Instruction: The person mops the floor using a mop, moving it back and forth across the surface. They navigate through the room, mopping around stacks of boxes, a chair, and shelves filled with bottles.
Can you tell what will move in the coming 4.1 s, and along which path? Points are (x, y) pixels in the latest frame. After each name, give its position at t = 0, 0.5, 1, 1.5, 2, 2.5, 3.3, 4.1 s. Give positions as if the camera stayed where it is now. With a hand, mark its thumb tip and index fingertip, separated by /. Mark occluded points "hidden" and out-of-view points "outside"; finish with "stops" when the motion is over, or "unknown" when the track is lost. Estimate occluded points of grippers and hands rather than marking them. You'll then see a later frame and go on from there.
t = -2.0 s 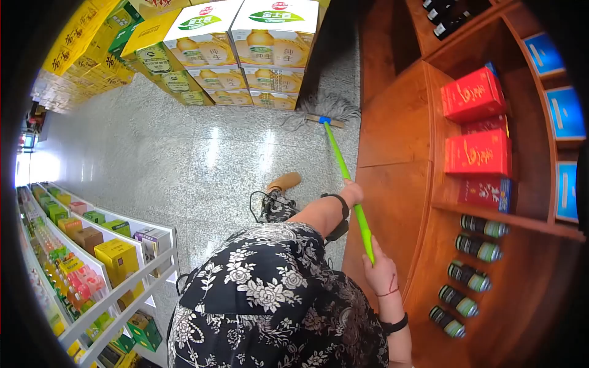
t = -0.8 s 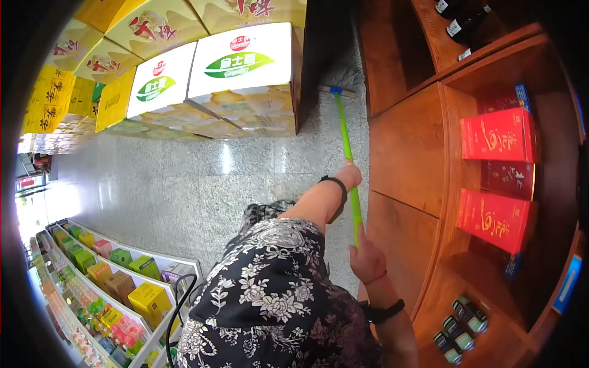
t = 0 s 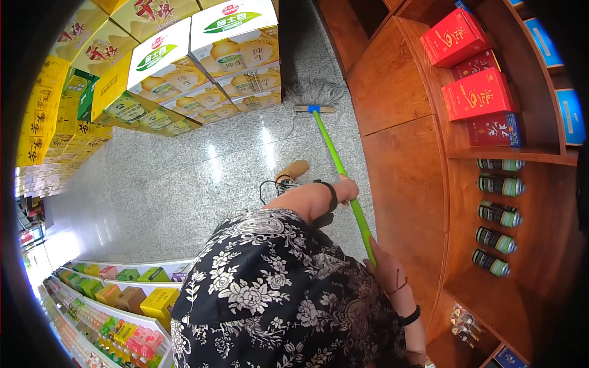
string mop with green handle: (333, 152) (325, 78) (320, 49) (309, 109) (282, 166) (289, 105) (295, 62) (232, 185)
left hand: (353, 197)/(348, 197) (337, 127)/(338, 123) (331, 79)/(325, 79) (320, 159)/(319, 157) (303, 217)/(296, 219) (309, 155)/(303, 160) (301, 103)/(300, 104) (242, 234)/(241, 211)
right hand: (368, 261)/(375, 237) (356, 157)/(361, 133) (340, 100)/(347, 79) (319, 210)/(330, 184) (279, 291)/(292, 269) (285, 212)/(299, 185) (287, 120)/(301, 101) (185, 289)/(199, 277)

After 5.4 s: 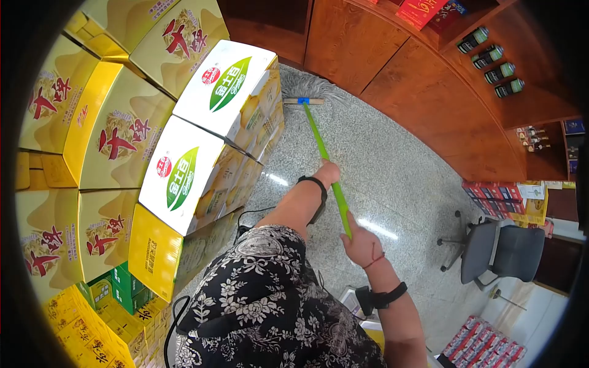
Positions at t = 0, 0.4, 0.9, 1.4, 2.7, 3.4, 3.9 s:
string mop with green handle: (320, 144) (315, 225) (304, 292) (305, 234) (292, 307) (283, 303) (291, 240)
left hand: (334, 178)/(332, 176) (325, 262)/(324, 259) (324, 321)/(317, 322) (322, 268)/(318, 264) (305, 329)/(302, 324) (303, 324)/(295, 314) (301, 255)/(297, 239)
right hand: (345, 238)/(352, 214) (329, 330)/(338, 312) outside/(325, 367) (307, 344)/(318, 329) outside outside (274, 320)/(287, 309)

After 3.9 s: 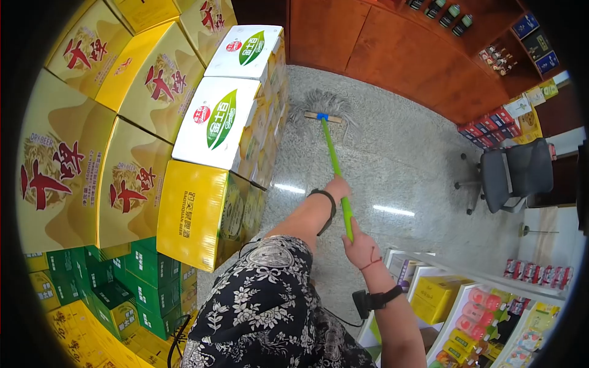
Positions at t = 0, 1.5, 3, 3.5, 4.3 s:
string mop with green handle: (334, 159) (312, 290) (297, 332) (290, 352) (297, 277)
left hand: (344, 187)/(334, 176) (335, 319)/(330, 318) (318, 345)/(315, 344) (314, 367)/outside (315, 281)/(313, 276)
right hand: (345, 239)/(355, 220) outside outside outside (307, 358)/(315, 345)

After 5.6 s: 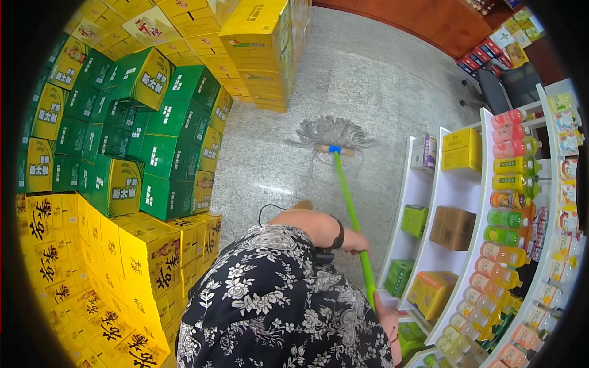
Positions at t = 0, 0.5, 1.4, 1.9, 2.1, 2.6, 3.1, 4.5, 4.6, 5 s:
string mop with green handle: (348, 199) (343, 110) (353, 213) (358, 266) (362, 245) (384, 165) (385, 182) (404, 250) (410, 235) (423, 222)
left hand: (370, 250)/(361, 252) (353, 144)/(346, 140) (365, 254)/(360, 255) (370, 307)/(363, 307) (370, 288)/(364, 289) (392, 194)/(388, 193) (387, 215)/(383, 214) (404, 272)/(396, 270) (410, 256)/(403, 253) (421, 244)/(415, 242)
right hand: (368, 314)/(379, 293) (355, 186)/(365, 166) (369, 319)/(380, 301) (366, 351)/(375, 337) (368, 342)/(377, 328) (397, 244)/(405, 225) (393, 268)/(403, 251) (398, 323)/(408, 309) (408, 307)/(417, 293) (421, 289)/(429, 275)

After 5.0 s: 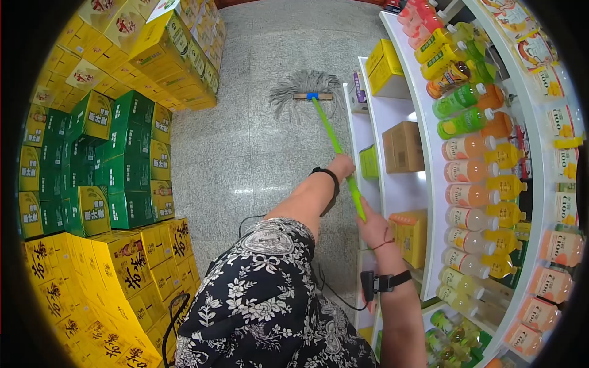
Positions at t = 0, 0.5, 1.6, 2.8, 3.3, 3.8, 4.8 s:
string mop with green handle: (333, 137) (326, 213) (231, 221) (245, 277) (249, 303) (179, 272) (240, 340)
left hand: (353, 168)/(346, 169) (338, 248)/(339, 243) (275, 232)/(274, 236) (294, 283)/(286, 277) (300, 301)/(296, 301) (214, 270)/(215, 270) (282, 344)/(275, 338)
right hand: (358, 218)/(364, 197) (342, 316)/(350, 298) (281, 309)/(275, 289) (314, 351)/(306, 339) outside/(303, 361) (220, 331)/(212, 316) outside

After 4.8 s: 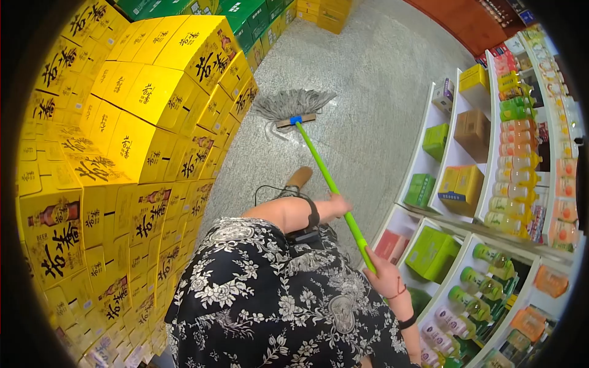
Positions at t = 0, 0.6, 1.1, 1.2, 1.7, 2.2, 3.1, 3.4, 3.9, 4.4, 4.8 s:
string mop with green handle: (323, 167) (302, 152) (279, 76) (279, 71) (286, 130) (295, 239) (348, 139) (354, 137) (345, 216) (341, 284) (373, 250)
left hand: (353, 207)/(340, 203) (332, 191)/(324, 193) (304, 105)/(296, 108) (304, 98)/(298, 103) (309, 166)/(301, 160) (312, 278)/(303, 269) (354, 170)/(348, 169) (358, 170)/(350, 170) (332, 262)/(331, 259) (321, 316)/(317, 313) (356, 282)/(351, 277)
right hand: (366, 270)/(369, 247) (335, 252)/(339, 228) (298, 130)/(306, 112) (301, 122)/(309, 105) (301, 223)/(311, 203) (294, 339)/(306, 327) (357, 218)/(367, 201) (364, 216)/(375, 202) (325, 316)/(339, 304) (304, 363)/(318, 357) (341, 332)/(355, 322)

